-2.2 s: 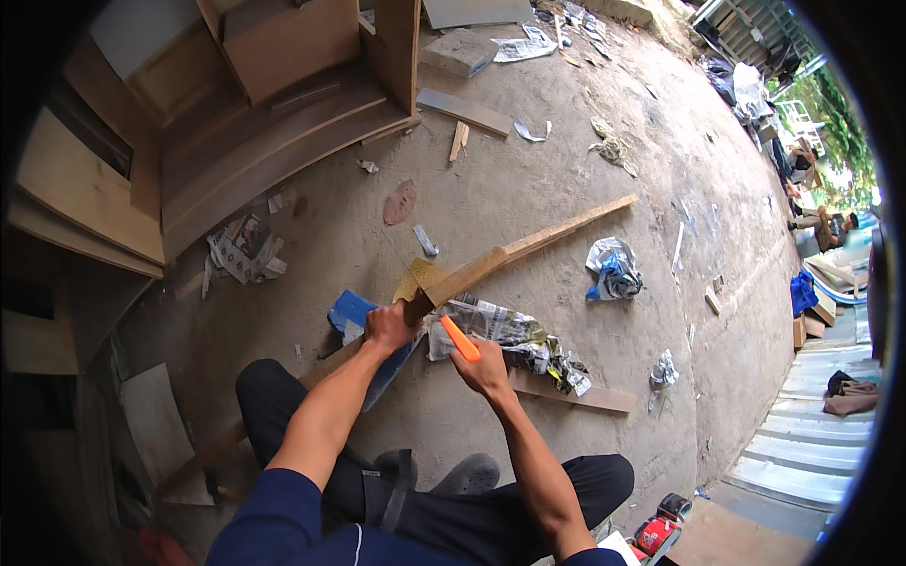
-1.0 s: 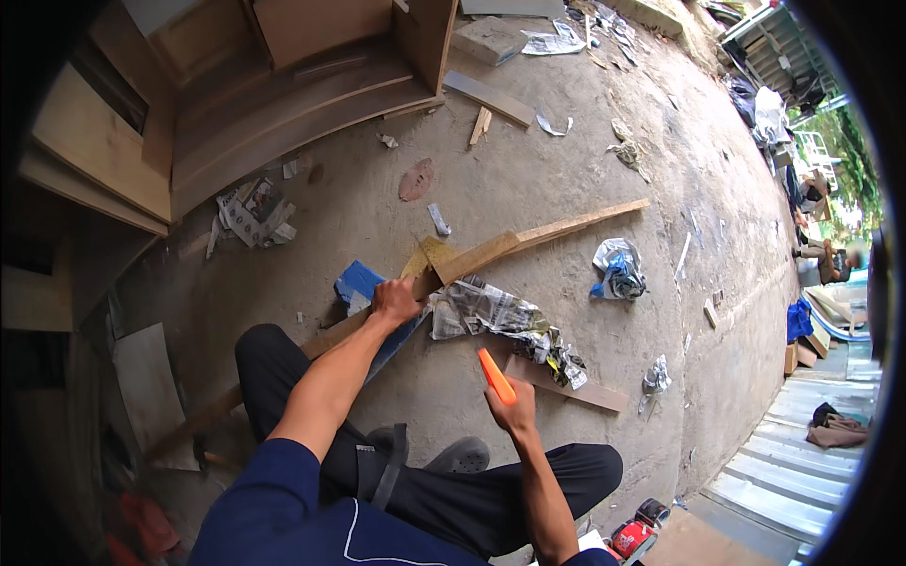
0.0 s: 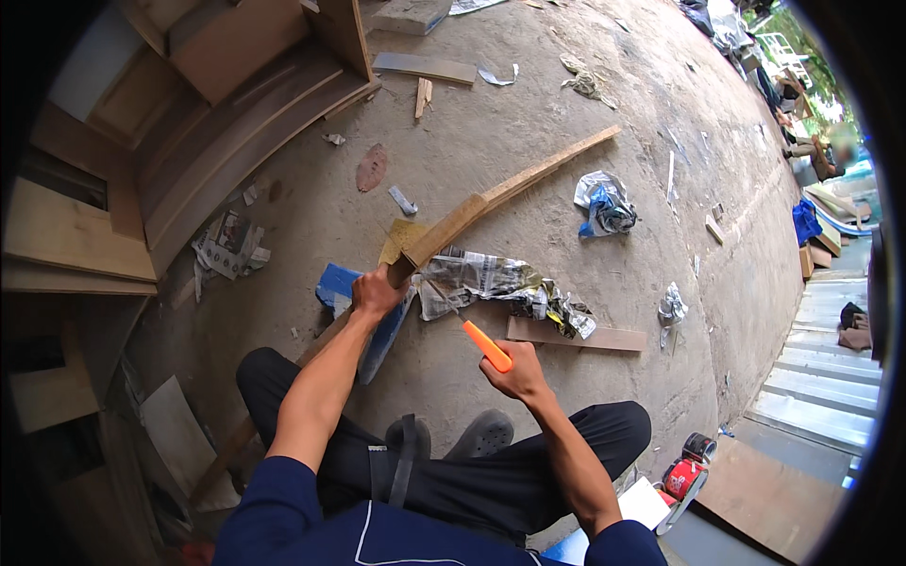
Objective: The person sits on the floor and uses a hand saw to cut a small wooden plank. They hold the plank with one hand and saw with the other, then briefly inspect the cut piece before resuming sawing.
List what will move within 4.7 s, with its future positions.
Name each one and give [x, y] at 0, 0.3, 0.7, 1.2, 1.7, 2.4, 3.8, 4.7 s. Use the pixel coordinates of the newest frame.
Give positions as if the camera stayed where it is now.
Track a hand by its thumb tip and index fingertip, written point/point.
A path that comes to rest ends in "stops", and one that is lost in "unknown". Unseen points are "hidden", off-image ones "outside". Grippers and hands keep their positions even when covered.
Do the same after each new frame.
hand saw with orange handle: [471, 330] [443, 287] [476, 329] [480, 343] [476, 345] [479, 340] [458, 326] [457, 325]
left hand: [406, 279]/[388, 275] [409, 280]/[392, 273] [408, 281]/[388, 270] [406, 293]/[388, 279] [413, 294]/[393, 281] [410, 295]/[391, 280] [418, 307]/[404, 288] [417, 308]/[402, 288]
right hand: [480, 357]/[490, 356] [451, 316]/[461, 316] [487, 357]/[496, 359] [491, 372]/[497, 374] [487, 377]/[494, 379] [486, 369]/[494, 372] [465, 358]/[474, 362] [465, 353]/[474, 357]

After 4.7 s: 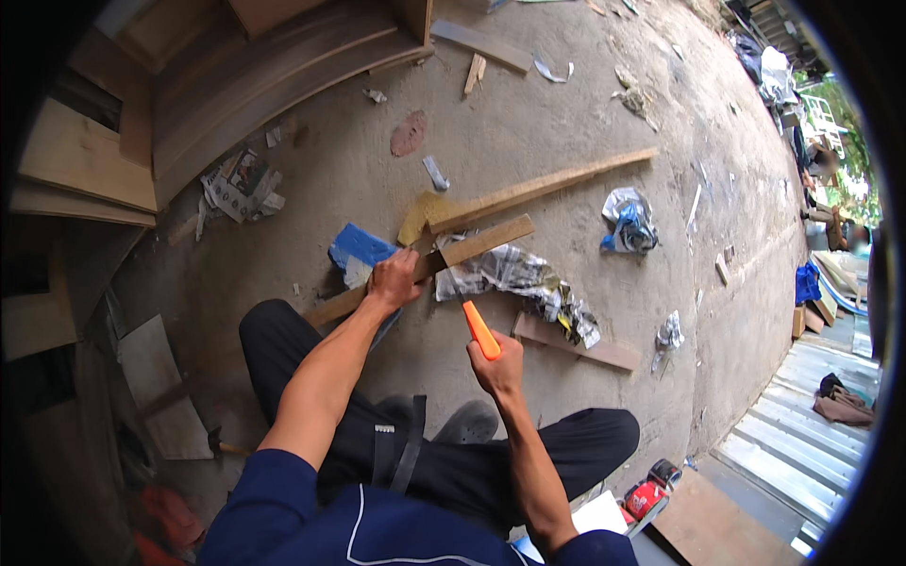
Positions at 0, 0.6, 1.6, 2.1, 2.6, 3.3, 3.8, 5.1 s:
hand saw with orange handle: [470, 310] [481, 346] [477, 331] [464, 293] stops
right hand: [474, 340]/[481, 345] [480, 375]/[486, 380] [479, 363]/[487, 369] [471, 339]/[481, 344] [477, 340]/[485, 345] [474, 338]/[482, 343] stops

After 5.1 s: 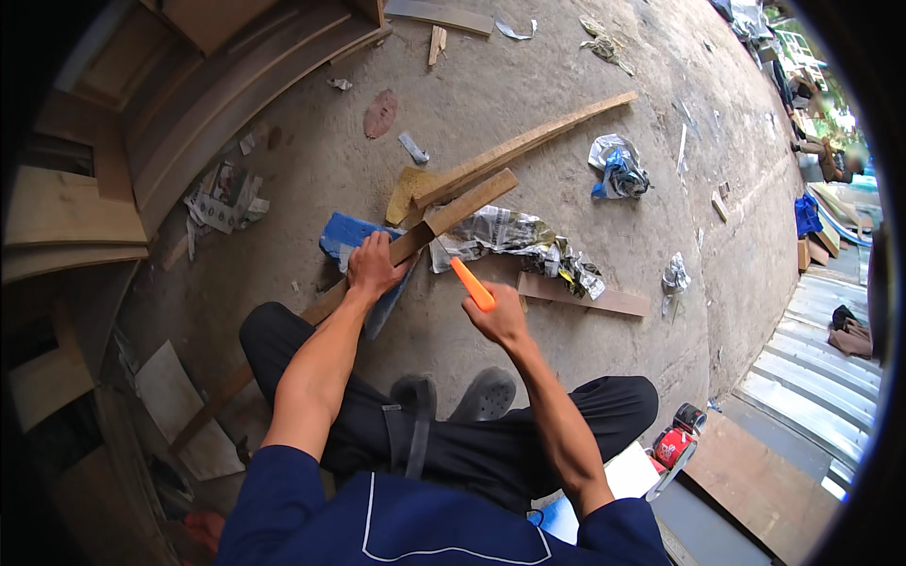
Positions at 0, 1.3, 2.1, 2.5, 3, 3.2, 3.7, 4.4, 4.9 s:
hand saw with orange handle: [459, 266] [459, 257] [455, 258] [460, 270] [471, 287] [465, 267] [483, 283] [485, 293] [478, 294]
right hand: [470, 303]/[482, 306] [466, 291]/[479, 296] [469, 303]/[479, 306] [469, 307]/[478, 309] [483, 323]/[492, 324] [478, 307]/[488, 309] [496, 319]/[503, 320] [498, 332]/[503, 333] [487, 325]/[494, 328]

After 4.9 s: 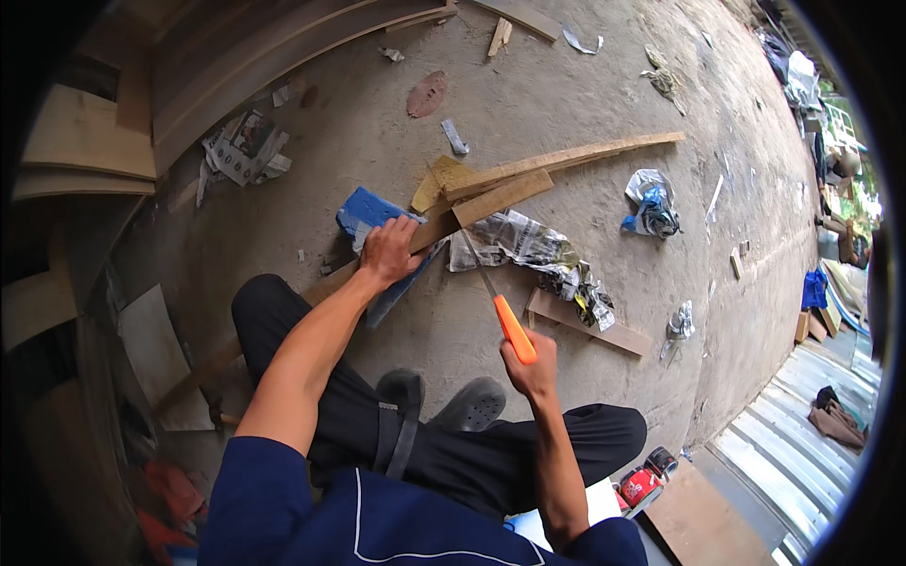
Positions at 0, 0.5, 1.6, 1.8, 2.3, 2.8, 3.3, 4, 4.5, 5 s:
hand saw with orange handle: [501, 303] [496, 289] [619, 226] [572, 245] [543, 270] [551, 276] [524, 285] [498, 291] [504, 311] [497, 289]
long wooden plank: [331, 283] [331, 280] [340, 281] [344, 275] [320, 278] [328, 259] [341, 277] stops
left hand: [430, 250]/[418, 228] [432, 245]/[421, 224] [438, 255]/[426, 230] [463, 242]/[443, 210] [457, 195]/[454, 204] [451, 230]/[430, 211] [451, 242]/[438, 221] [446, 238]/[437, 215] [431, 221]/[422, 217] [433, 219]/[423, 217]
right hand: [504, 337]/[509, 341] [498, 326]/[504, 331] [668, 326]/[664, 337] [596, 319]/[597, 332] [555, 321]/[554, 333] [558, 327]/[553, 329] [530, 332]/[528, 334] [502, 332]/[506, 335] [507, 343]/[512, 347] [503, 327]/[509, 330]

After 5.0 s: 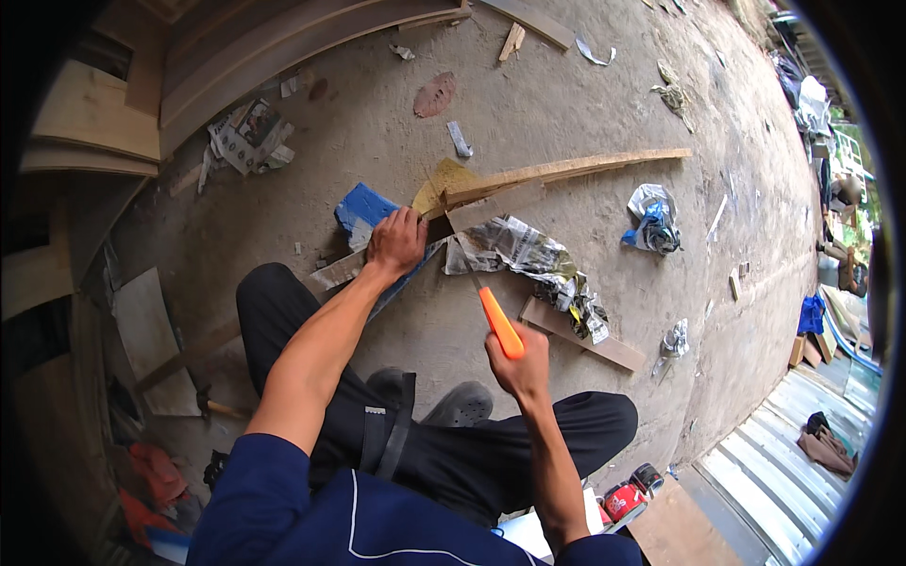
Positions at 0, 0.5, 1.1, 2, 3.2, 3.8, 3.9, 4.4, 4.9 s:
hand saw with orange handle: [486, 296] [480, 276] [487, 306] [495, 326] [486, 302] [558, 287] [559, 283] [574, 250] [529, 240]
long wooden plank: [337, 273] [358, 295] [333, 303] [342, 289] [359, 316] [357, 458] stops
short wooden block: hidden hidden hidden hidden [494, 205] [496, 200] [493, 200] [492, 199] [480, 260]
left hand: [426, 222]/[417, 220] [426, 220]/[417, 218] [421, 219]/[412, 217] [415, 218]/[409, 221] [417, 214]/[412, 216] [456, 219]/[448, 197] [446, 219]/[440, 198] [499, 210]/[474, 175] [471, 244]/[474, 200]
right hand: [489, 334]/[496, 338] [489, 322]/[494, 327] [490, 344]/[498, 345] [495, 362]/[499, 363] [488, 335]/[494, 338] [552, 327]/[557, 329] [551, 322]/[556, 326] [564, 293]/[568, 300] [519, 276]/[532, 275]

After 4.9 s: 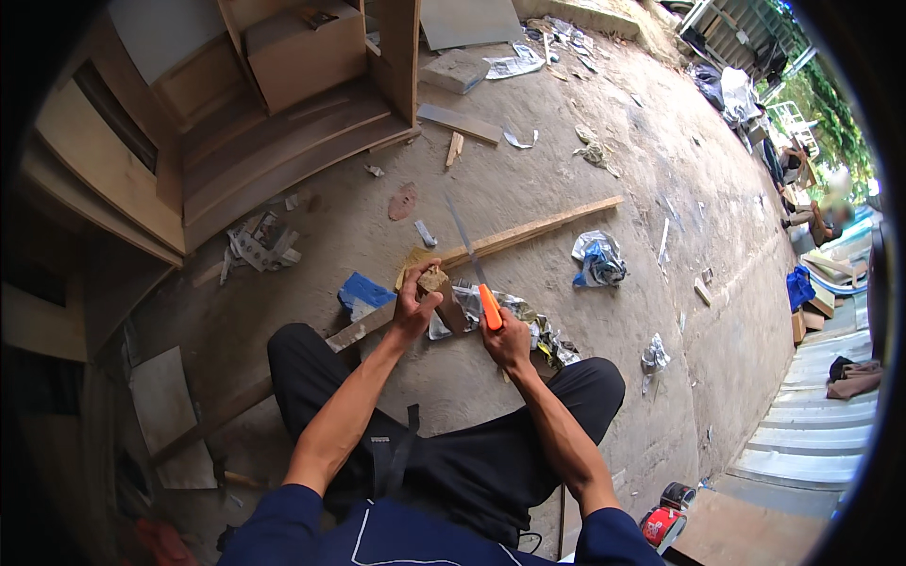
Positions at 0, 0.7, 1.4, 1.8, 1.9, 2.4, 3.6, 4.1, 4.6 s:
hand saw with orange handle: [484, 290] [455, 284] [518, 295] [529, 293] [528, 293] [494, 293] [470, 293] [468, 283] [469, 269]
short wooden block: [444, 300] [438, 362] [460, 373] [461, 369] [467, 373] [462, 361] [451, 350] [441, 335] [445, 308]
left hand: [439, 296]/[437, 266] [440, 314]/[459, 315] [512, 326]/[507, 334] [513, 322]/[511, 334] [508, 319]/[507, 331] [463, 291]/[471, 298] [423, 274]/[425, 279] [445, 300]/[449, 295] [435, 287]/[449, 292]
right hand: [482, 318]/[493, 317] [462, 324]/[464, 311] [514, 334]/[521, 326] [514, 331]/[529, 328] [511, 326]/[525, 326] [481, 319]/[494, 318] [452, 339]/[466, 321] [449, 336]/[461, 313] [456, 319]/[468, 299]

